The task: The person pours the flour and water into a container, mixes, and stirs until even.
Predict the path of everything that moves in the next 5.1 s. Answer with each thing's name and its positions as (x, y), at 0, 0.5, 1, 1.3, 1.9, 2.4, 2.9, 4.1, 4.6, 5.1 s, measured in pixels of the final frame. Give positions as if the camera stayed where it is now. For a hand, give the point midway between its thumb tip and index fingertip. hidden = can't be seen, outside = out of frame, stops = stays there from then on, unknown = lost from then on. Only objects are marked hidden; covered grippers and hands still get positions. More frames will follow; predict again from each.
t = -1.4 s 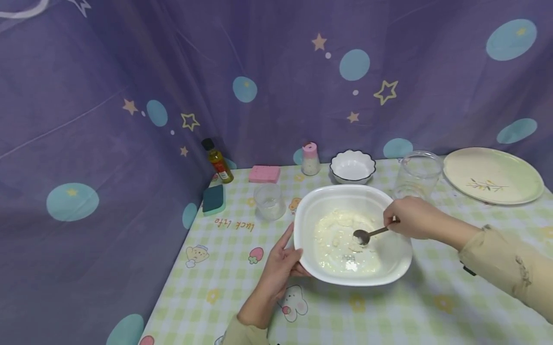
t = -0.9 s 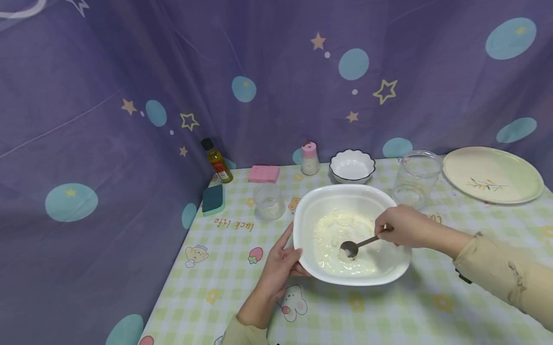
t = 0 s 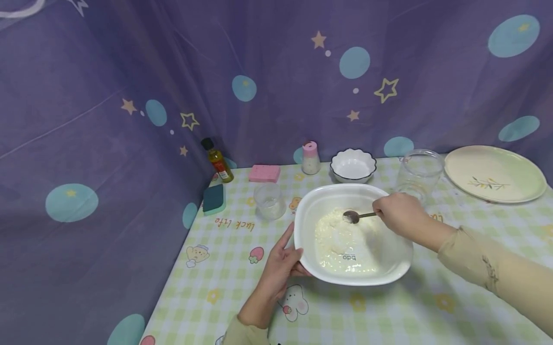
metal spoon: (364, 216) (382, 220) (387, 239) (377, 252) (349, 237) (347, 219) (348, 221) (361, 208) (379, 216) (384, 226)
right hand: (377, 215) (390, 218) (394, 233) (384, 241) (356, 227) (351, 209) (354, 209) (364, 201) (387, 205) (389, 211)

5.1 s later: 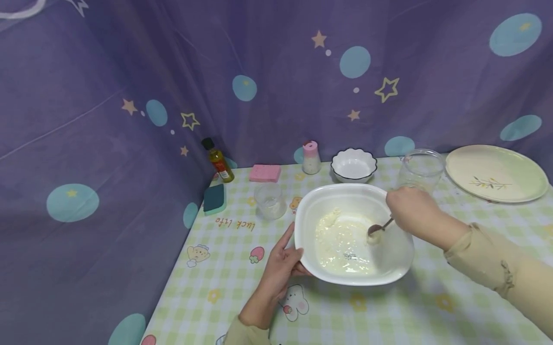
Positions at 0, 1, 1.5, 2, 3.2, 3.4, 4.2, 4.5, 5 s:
metal spoon: (385, 226) (370, 242) (349, 236) (343, 220) (381, 221) (380, 227) (361, 227) (361, 221) (373, 219)
right hand: (389, 210) (366, 226) (356, 227) (354, 217) (386, 217) (386, 220) (371, 223) (371, 218) (382, 217)

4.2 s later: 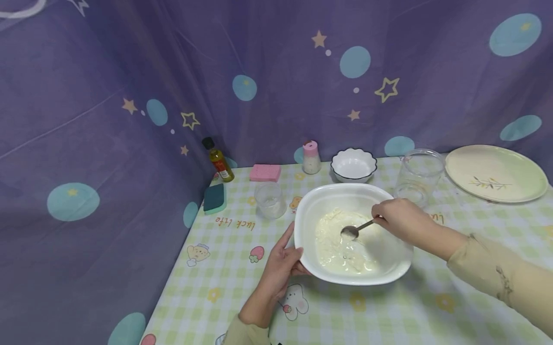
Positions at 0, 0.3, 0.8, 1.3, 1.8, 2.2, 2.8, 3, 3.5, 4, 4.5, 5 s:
metal spoon: (361, 227) (360, 220) (373, 219) (373, 234) (354, 242) (341, 228) (354, 215) (364, 215) (379, 219) (384, 226) (375, 243) (357, 245)
right hand: (370, 223) (370, 218) (382, 217) (384, 230) (365, 236) (354, 224) (366, 213) (376, 214) (387, 215) (391, 220) (378, 233) (363, 235)

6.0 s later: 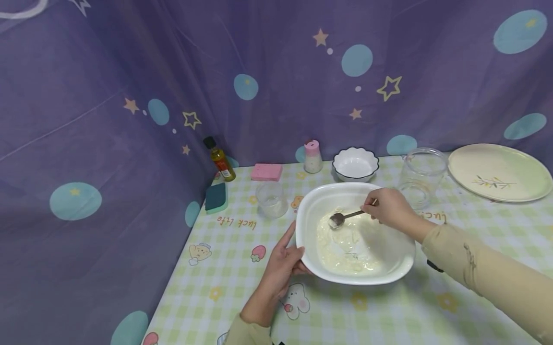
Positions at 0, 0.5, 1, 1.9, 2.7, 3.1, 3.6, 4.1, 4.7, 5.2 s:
metal spoon: (349, 216) (368, 212) (358, 212) (355, 211) (379, 232) (359, 239) (345, 220) (365, 211) (386, 221) (389, 245)
right hand: (358, 210) (371, 205) (363, 206) (365, 211) (387, 223) (368, 230) (354, 218) (374, 207) (391, 216) (391, 231)

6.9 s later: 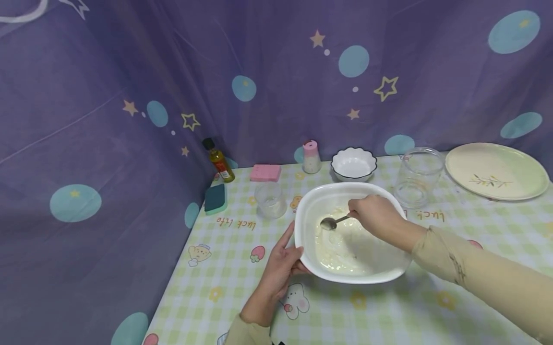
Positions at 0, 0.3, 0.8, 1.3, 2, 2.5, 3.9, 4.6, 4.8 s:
metal spoon: (340, 220) (349, 211) (372, 211) (383, 225) (356, 233) (355, 220) (358, 239) (354, 220) (365, 220)
right hand: (346, 216) (356, 210) (377, 210) (385, 223) (364, 229) (364, 220) (364, 231) (362, 216) (370, 216)

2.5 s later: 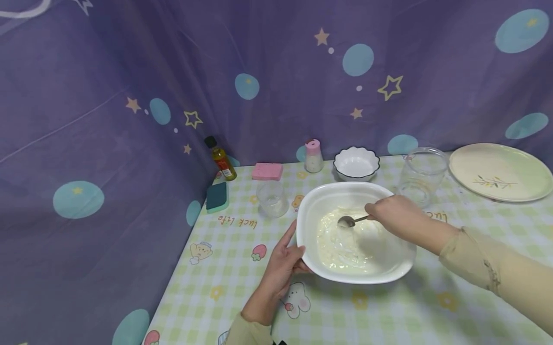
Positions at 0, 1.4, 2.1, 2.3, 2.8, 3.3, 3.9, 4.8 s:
metal spoon: (358, 219) (360, 239) (357, 219) (367, 220) (383, 225) (378, 225) (379, 228) (387, 217)
right hand: (366, 220) (367, 231) (364, 215) (373, 216) (390, 222) (384, 220) (388, 228) (403, 214)

